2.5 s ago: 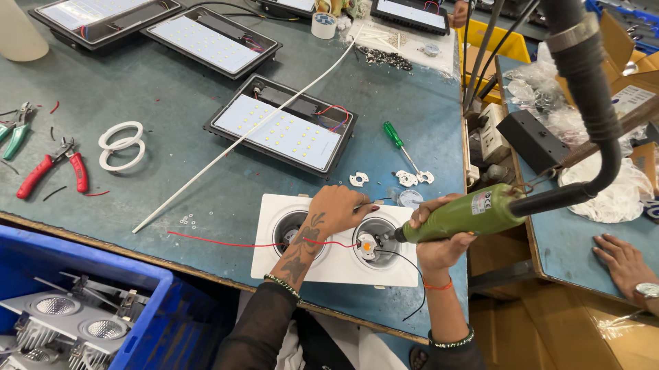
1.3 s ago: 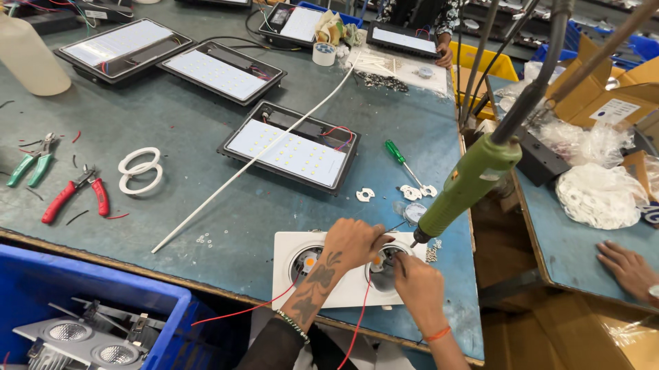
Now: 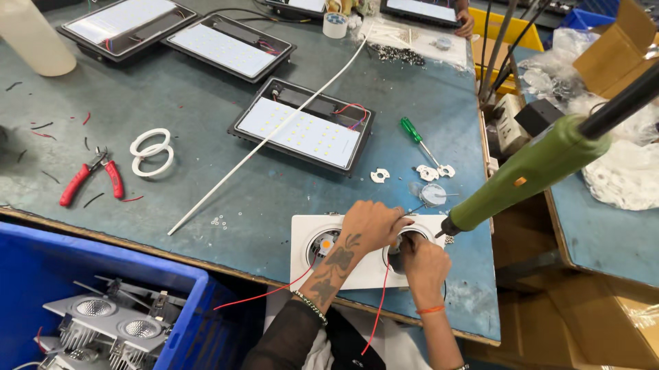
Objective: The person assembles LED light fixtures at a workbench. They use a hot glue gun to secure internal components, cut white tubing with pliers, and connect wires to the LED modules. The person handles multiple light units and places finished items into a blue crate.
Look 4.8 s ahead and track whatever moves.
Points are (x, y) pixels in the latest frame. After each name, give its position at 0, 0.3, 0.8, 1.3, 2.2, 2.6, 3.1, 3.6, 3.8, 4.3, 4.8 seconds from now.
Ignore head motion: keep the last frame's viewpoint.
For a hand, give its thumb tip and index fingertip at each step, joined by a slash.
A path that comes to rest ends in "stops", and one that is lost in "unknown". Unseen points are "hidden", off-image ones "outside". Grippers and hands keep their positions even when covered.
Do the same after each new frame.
green electric screwdriver: (525, 173) (525, 173) (525, 173) (525, 173) (525, 173) (525, 173) (525, 173) (525, 173) (525, 173) (525, 173) (558, 183)
white twin downlight fixture with red and black wires: (366, 252) (367, 251) (367, 249) (370, 248) (369, 244) (368, 245) (367, 245) (365, 235) (365, 248) (361, 257) (369, 257)
left hand: (410, 220)/(395, 221) (411, 220)/(394, 221) (411, 217)/(396, 218) (410, 217)/(396, 217) (410, 215)/(393, 216) (408, 213)/(393, 214) (409, 212)/(392, 213) (406, 200)/(394, 200) (406, 215)/(390, 213) (379, 217)/(381, 203) (325, 241)/(317, 200)
right hand: (407, 240)/(411, 240) (406, 239)/(410, 237) (410, 243)/(412, 241) (410, 245)/(415, 246) (401, 242)/(404, 240) (403, 232)/(408, 234) (402, 233)/(404, 235) (434, 245)/(453, 229) (428, 263)/(436, 249) (429, 272)/(441, 255) (504, 176)/(549, 149)

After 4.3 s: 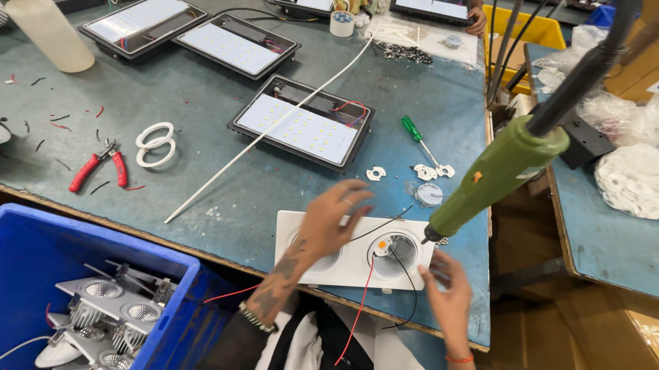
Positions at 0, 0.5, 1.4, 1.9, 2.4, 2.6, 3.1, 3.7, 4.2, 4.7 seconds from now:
green electric screwdriver: (494, 177) (502, 163) (353, 169) (348, 174) (355, 176) (360, 178) (358, 184) (367, 179) (371, 178) (377, 173)
white twin downlight fixture with red and black wires: (354, 251) (360, 250) (364, 222) (362, 221) stops
left hand: (367, 210)/(369, 196) (316, 232)/(311, 193) (310, 205)/(310, 186) stops
right hand: (421, 268)/(434, 252) (480, 168)/(529, 142) (361, 188)/(360, 150) (349, 191)/(349, 159) (352, 194)/(353, 161) (355, 195)/(355, 162) (351, 202)/(350, 168) (354, 200)/(354, 165) (356, 198)/(355, 164) (361, 190)/(358, 157)

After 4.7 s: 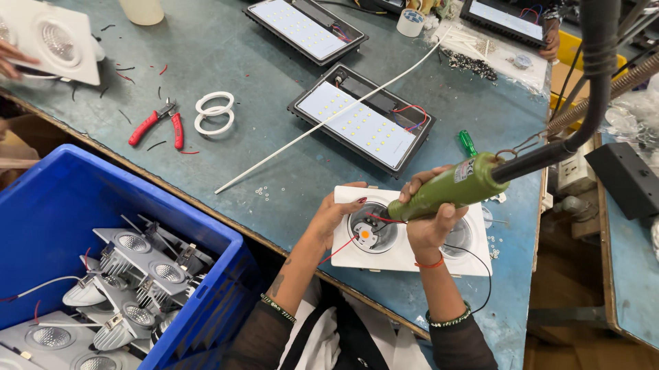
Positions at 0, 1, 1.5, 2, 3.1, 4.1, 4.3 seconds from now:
green electric screwdriver: (448, 189) (437, 186) (469, 185) (579, 265) stops
white twin downlight fixture with red and black wires: (410, 231) (411, 232) (407, 237) (396, 238) (387, 240) (380, 239) (391, 247)
left hand: (361, 206)/(366, 185) (363, 207)/(367, 185) (360, 210)/(365, 188) (360, 207)/(364, 186) (364, 207)/(367, 188) (366, 210)/(367, 194) (367, 219)/(372, 202)
right hand: (447, 207)/(440, 171) (435, 207)/(427, 170) (459, 206)/(496, 172) (371, 224)/(368, 221) (373, 229)/(369, 225) (402, 228)/(393, 214) (474, 245)/(484, 233)

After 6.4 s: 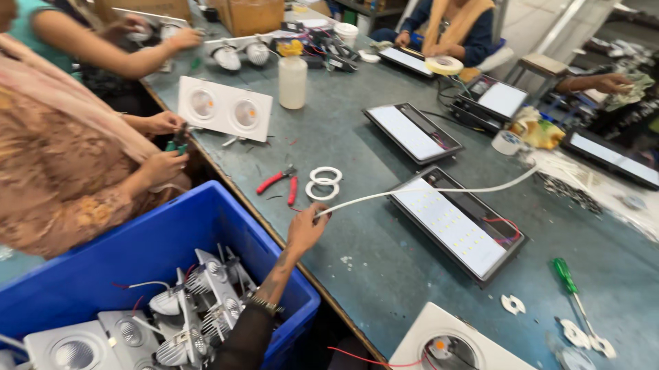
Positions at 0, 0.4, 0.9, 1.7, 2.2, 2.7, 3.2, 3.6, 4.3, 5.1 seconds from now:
long white tubing: (430, 190) (464, 252) (456, 246) (449, 241) (469, 231) (467, 245) (451, 253) (441, 258) (446, 260) (458, 254)
red-handled cutting pliers: (281, 182) (281, 182) (281, 182) (288, 170) (390, 253) (441, 316) (355, 357) (353, 347) (355, 346) (364, 343)
left hand: (327, 215)/(326, 211) (379, 302)/(389, 315) (287, 200)/(273, 190) (293, 176)/(275, 178) (359, 276)/(371, 254) (366, 294)/(363, 286) (334, 296)/(337, 299) (324, 302)/(327, 307) (317, 309)/(330, 305) (311, 276)/(324, 273)
right hand: (490, 361)/(490, 350) (419, 316)/(413, 293) (389, 303)/(376, 288) (350, 284)/(353, 260) (360, 269)/(392, 234) (423, 325)/(411, 294) (359, 354)/(341, 355) (355, 345)/(340, 349) (360, 344)/(344, 348) (379, 324)/(341, 341)

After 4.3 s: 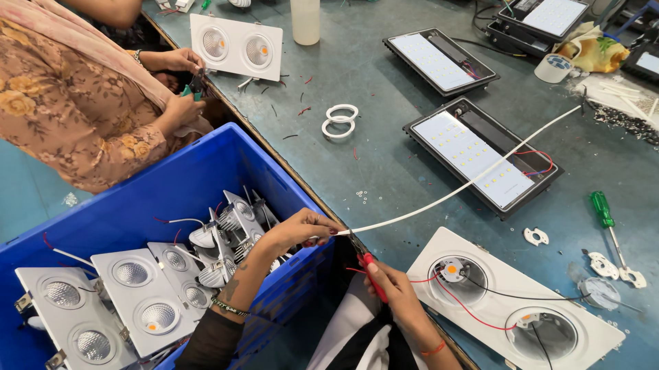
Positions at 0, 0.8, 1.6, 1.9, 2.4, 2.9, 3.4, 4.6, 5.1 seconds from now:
long white tubing: (463, 186) (478, 181) (478, 181) (478, 181) (478, 181) (478, 181) (478, 181) (466, 171) (458, 170)
red-handled cutting pliers: (369, 267) (375, 262) (377, 172) (382, 165) (397, 164) stops
short piece of white tubing: hidden (316, 222) (312, 218) (322, 225) (334, 236) (349, 234) (380, 214) (379, 231) (370, 227)
left hand: (332, 235)/(344, 232) (326, 207)/(339, 205) (317, 201)/(323, 193) (327, 210)/(333, 199) (341, 220)/(342, 208) (355, 220)/(358, 211) (390, 209)/(395, 204) (390, 230)/(395, 226) (376, 229)/(380, 228)
right hand: (373, 266)/(360, 271) (390, 247)/(355, 262) (390, 153)/(374, 163) (406, 141)/(386, 155) (410, 144)/(399, 151) (379, 174)/(385, 164) (369, 273)/(382, 248) (358, 258)/(356, 250) (354, 251)/(358, 249)

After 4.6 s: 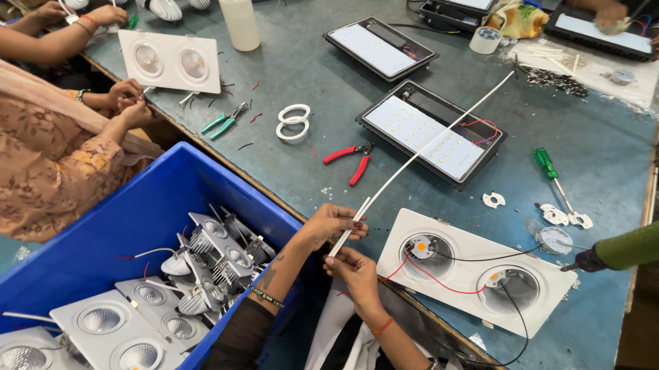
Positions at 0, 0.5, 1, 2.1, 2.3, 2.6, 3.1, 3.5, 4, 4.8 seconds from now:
long white tubing: (417, 155) (411, 156) (409, 150) (412, 140) (411, 143) (410, 146) (406, 150) (397, 156) (396, 172) (401, 175)
red-handled cutting pliers: (353, 159) (353, 159) (345, 154) (355, 148) (345, 152) (345, 152) (335, 143) (356, 209) (347, 263) (347, 259)
short piece of white tubing: (349, 227) (341, 224) (340, 224) (340, 222) (343, 221) (342, 221) (341, 221) (318, 226) (289, 240) (286, 249)
left hand: (358, 224)/(364, 219) (347, 226)/(351, 224) (345, 221)/(352, 218) (348, 217)/(354, 215) (349, 218)/(354, 216) (348, 218)/(354, 217) (346, 219)/(352, 216) (322, 225)/(329, 227) (293, 240)/(301, 244) (290, 249)/(298, 253)
right hand: (332, 257)/(330, 250) (326, 251)/(330, 249) (324, 152)/(347, 139) (342, 151)/(342, 130) (338, 170)/(345, 138) (339, 176)/(366, 136) (335, 152)/(345, 155) (348, 219)/(343, 229) (339, 268)/(338, 275) (341, 269)/(344, 253)

